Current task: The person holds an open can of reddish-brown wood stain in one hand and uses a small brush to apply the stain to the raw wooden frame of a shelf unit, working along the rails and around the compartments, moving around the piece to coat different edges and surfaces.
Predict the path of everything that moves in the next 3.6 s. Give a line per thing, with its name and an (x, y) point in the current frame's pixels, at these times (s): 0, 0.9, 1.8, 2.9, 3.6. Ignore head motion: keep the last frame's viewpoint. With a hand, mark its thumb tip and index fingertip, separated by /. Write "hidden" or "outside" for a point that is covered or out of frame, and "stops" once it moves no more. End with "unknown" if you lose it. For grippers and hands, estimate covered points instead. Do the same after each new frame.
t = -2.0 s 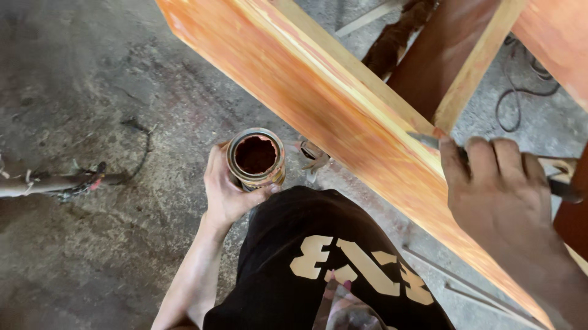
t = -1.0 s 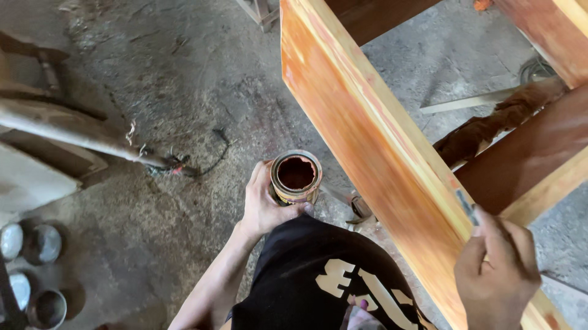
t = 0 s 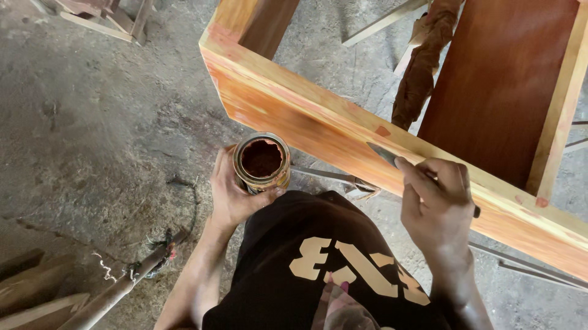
open yellow can of wood stain: (262, 163) (234, 176) (258, 182) (179, 133) (117, 22)
small knife-like applicator with dark handle: (421, 178) (405, 163) (302, 177) (326, 84) (265, 100)
left hand: (280, 188)/(254, 148) (254, 201)/(224, 162) (265, 206)/(235, 165) (208, 155)/(160, 118) (141, 60)/(107, 3)
right hand: (415, 171)/(407, 157) (406, 169)/(397, 160) (287, 194)/(271, 175) (337, 97)/(324, 80) (272, 111)/(257, 89)

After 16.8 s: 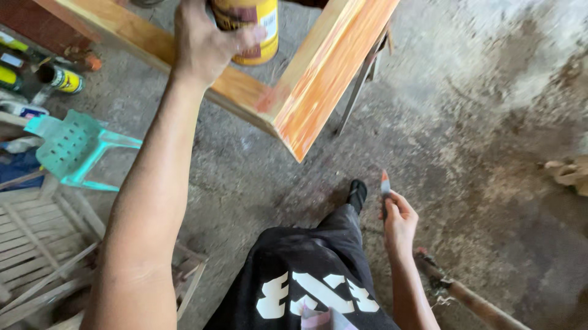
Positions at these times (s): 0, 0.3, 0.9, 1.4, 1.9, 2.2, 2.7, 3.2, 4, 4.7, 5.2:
open yellow can of wood stain: (246, 26) (232, 14) (210, 17) outside outside outside outside outside outside outside outside
small knife-like applicator with dark handle: (385, 194) (409, 168) (485, 91) outside outside outside outside outside outside outside outside
left hand: (259, 32)/outside (250, 38)/outside (230, 37)/outside outside outside outside outside outside outside outside outside
right hand: (386, 191)/(384, 182) (412, 161)/(408, 152) (488, 92)/(480, 87) outside outside outside outside outside outside outside outside

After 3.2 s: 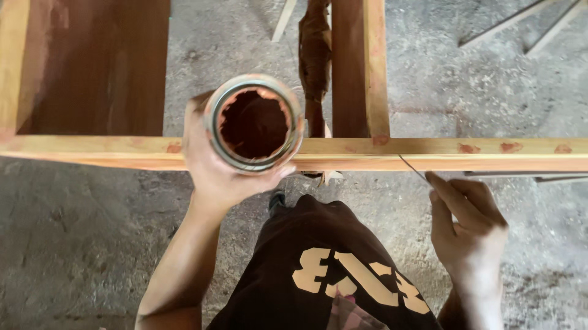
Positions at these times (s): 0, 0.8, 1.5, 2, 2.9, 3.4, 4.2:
open yellow can of wood stain: (254, 125) (288, 123) (297, 127) (311, 128) (303, 142) (286, 125) (391, 197)
small knife-like applicator with dark handle: (432, 182) (425, 183) (397, 196) (437, 187) (408, 197) (429, 208) (489, 217)
left hand: (290, 167)/(235, 101) (312, 153)/(278, 99) (312, 162)/(281, 106) (320, 165)/(284, 97) (309, 172)/(283, 109) (303, 158)/(275, 102) (387, 222)/(382, 165)
right hand: (438, 195)/(433, 177) (423, 185)/(405, 164) (408, 205)/(400, 192) (440, 190)/(441, 181) (412, 203)/(409, 188) (433, 212)/(430, 199) (493, 223)/(485, 210)

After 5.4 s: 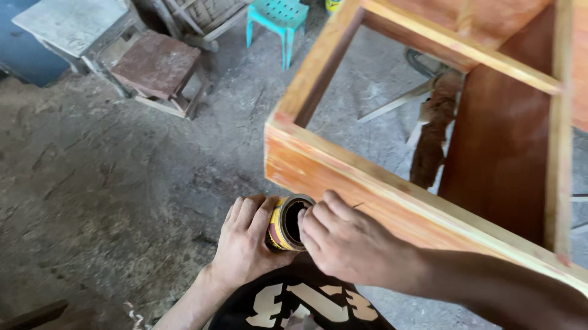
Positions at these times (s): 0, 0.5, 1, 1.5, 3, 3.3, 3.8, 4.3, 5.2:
open yellow can of wood stain: (291, 223) (210, 128) (191, 21) outside outside outside outside outside outside
small knife-like applicator with dark handle: (326, 209) (244, 107) (246, 1) outside outside outside outside outside outside
left hand: (290, 249)/(276, 199) (218, 149)/(191, 104) (193, 47)/(175, 0) outside outside outside outside outside outside
right hand: (317, 243)/(309, 213) (241, 116)/(243, 104) outside outside outside outside outside outside outside

